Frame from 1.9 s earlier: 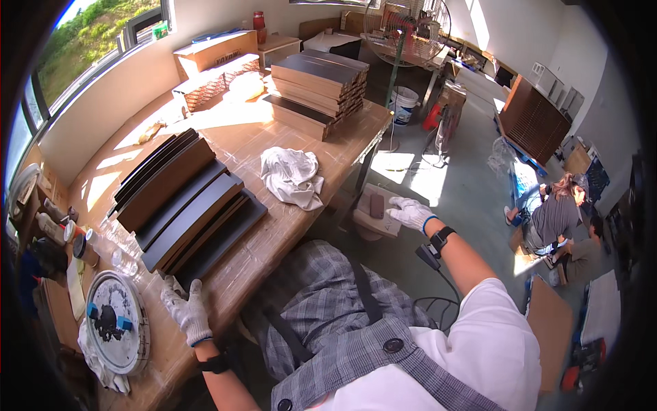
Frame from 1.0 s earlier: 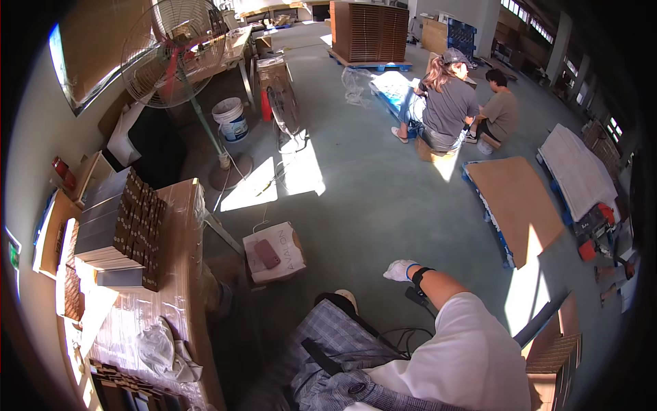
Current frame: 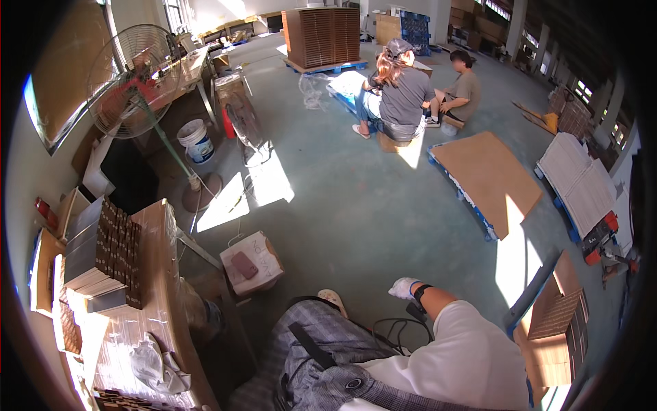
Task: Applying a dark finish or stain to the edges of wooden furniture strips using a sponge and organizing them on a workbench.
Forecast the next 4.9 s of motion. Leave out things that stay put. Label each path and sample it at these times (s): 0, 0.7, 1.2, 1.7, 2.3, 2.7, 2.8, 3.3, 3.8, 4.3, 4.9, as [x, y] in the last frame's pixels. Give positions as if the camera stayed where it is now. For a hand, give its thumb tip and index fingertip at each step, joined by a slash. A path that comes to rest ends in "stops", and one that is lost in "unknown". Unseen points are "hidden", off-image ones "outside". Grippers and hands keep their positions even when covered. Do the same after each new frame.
left hand: [204, 407]/[192, 410] [201, 396]/[188, 398] [187, 387]/[178, 383] outside [234, 247]/[235, 257] [227, 224]/[228, 230] [228, 239]/[230, 243] [278, 235]/[284, 243] [302, 232]/[309, 236] [312, 225]/[318, 226] [306, 200]/[310, 199]
right hand: [390, 292]/[398, 295] [381, 288]/[387, 286] [363, 267]/[367, 268] [426, 249]/[430, 260] [423, 202]/[418, 206] [415, 164]/[410, 168] [403, 151]/[399, 156] [329, 95]/[329, 93] [291, 93]/[288, 100] [266, 90]/[264, 96] [216, 110]/[217, 111]

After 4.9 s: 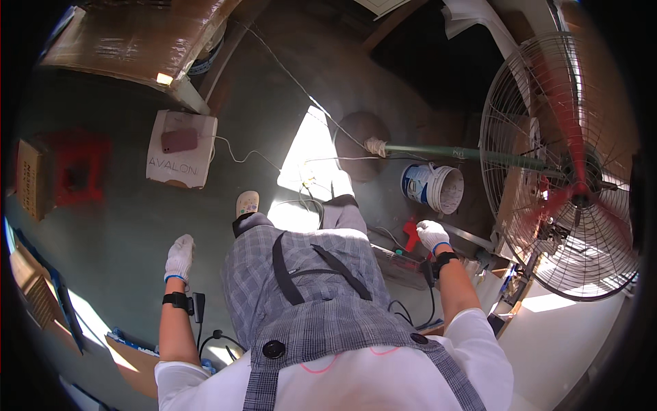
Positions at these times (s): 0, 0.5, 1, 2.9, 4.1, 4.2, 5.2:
pedestal fan with red blades: [544, 167] [502, 178] [485, 171] [495, 148] [513, 162] [510, 162] [572, 198]
left hand: [189, 239]/[192, 242] [290, 242]/[286, 238] [332, 216]/[328, 216] [317, 207]/[313, 208] [318, 203]/[318, 202] [316, 203]/[317, 202] [249, 223]/[246, 219]
right hand: [417, 229]/[417, 228] [421, 164]/[418, 154] [417, 156]/[419, 154] [406, 145]/[404, 141] [404, 147]/[404, 147] [401, 146]/[400, 146] [365, 181]/[364, 178]

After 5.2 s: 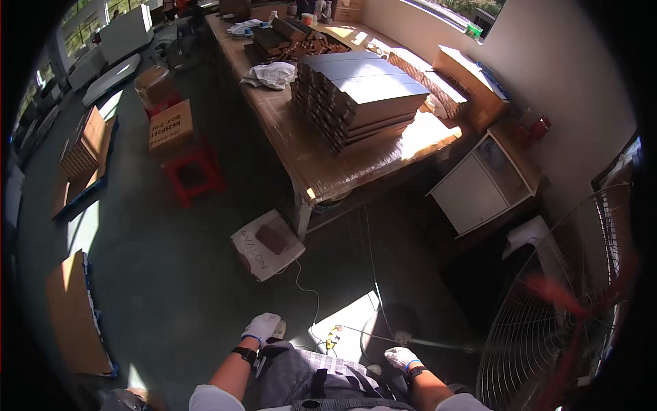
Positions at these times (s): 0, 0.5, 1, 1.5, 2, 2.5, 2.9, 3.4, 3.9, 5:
left hand: [276, 323]/[276, 321] [243, 348]/[248, 354] [239, 328]/[239, 335] [242, 304]/[241, 313] [228, 344]/[231, 350] [201, 359]/[203, 363] [203, 391]/[210, 394] [174, 362]/[177, 365] [133, 279]/[136, 288] [169, 155]/[170, 161]
right hand: [385, 354]/[386, 353] [372, 334]/[375, 332] [371, 336]/[373, 331] [366, 345]/[367, 345] [365, 342]/[368, 341] [325, 193]/[332, 173] [344, 201]/[356, 170] [338, 207]/[351, 174] [343, 234]/[355, 199] [260, 217]/[267, 229]

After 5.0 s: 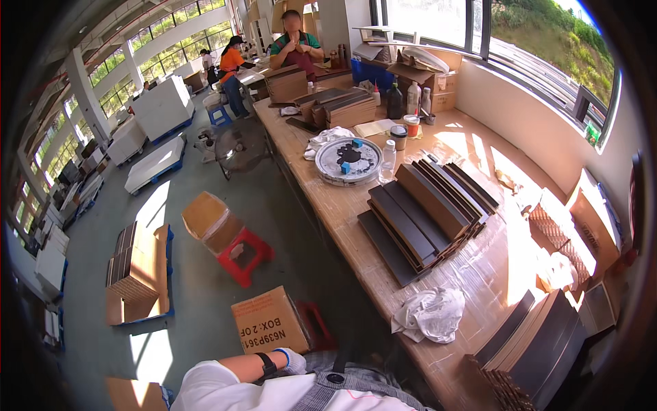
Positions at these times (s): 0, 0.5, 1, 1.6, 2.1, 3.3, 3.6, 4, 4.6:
white cloth rag: [429, 314] [429, 314] [429, 314] [429, 314] [429, 314] [443, 305] [455, 291] [443, 311] hidden
left hand: [298, 375]/[297, 373] [325, 322]/[325, 322] [298, 271]/[293, 273] [268, 264]/[266, 263] [274, 271]/[271, 273] [352, 216]/[359, 207] [363, 214]/[364, 203] [382, 242]/[385, 226] [385, 253]/[392, 221]
right hand: [406, 410]/outside [398, 388]/[396, 383] [370, 350]/[369, 348] [302, 379]/[299, 379] [315, 374]/[312, 375] [447, 304]/[477, 298] [451, 285]/[477, 281] [446, 294]/[459, 291] [449, 294]/[468, 295]

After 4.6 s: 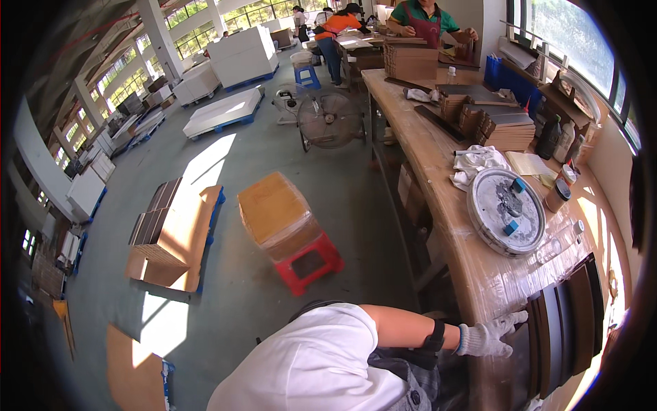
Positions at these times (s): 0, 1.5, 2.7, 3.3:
white cloth rag: hidden outside [503, 387] [524, 379]
dark wooden strip: [519, 360] [499, 369] [498, 339] [509, 326]
left hand: [507, 352]/[526, 313] [467, 364]/[494, 327] [424, 328]/[454, 299] [448, 323]/[463, 281]

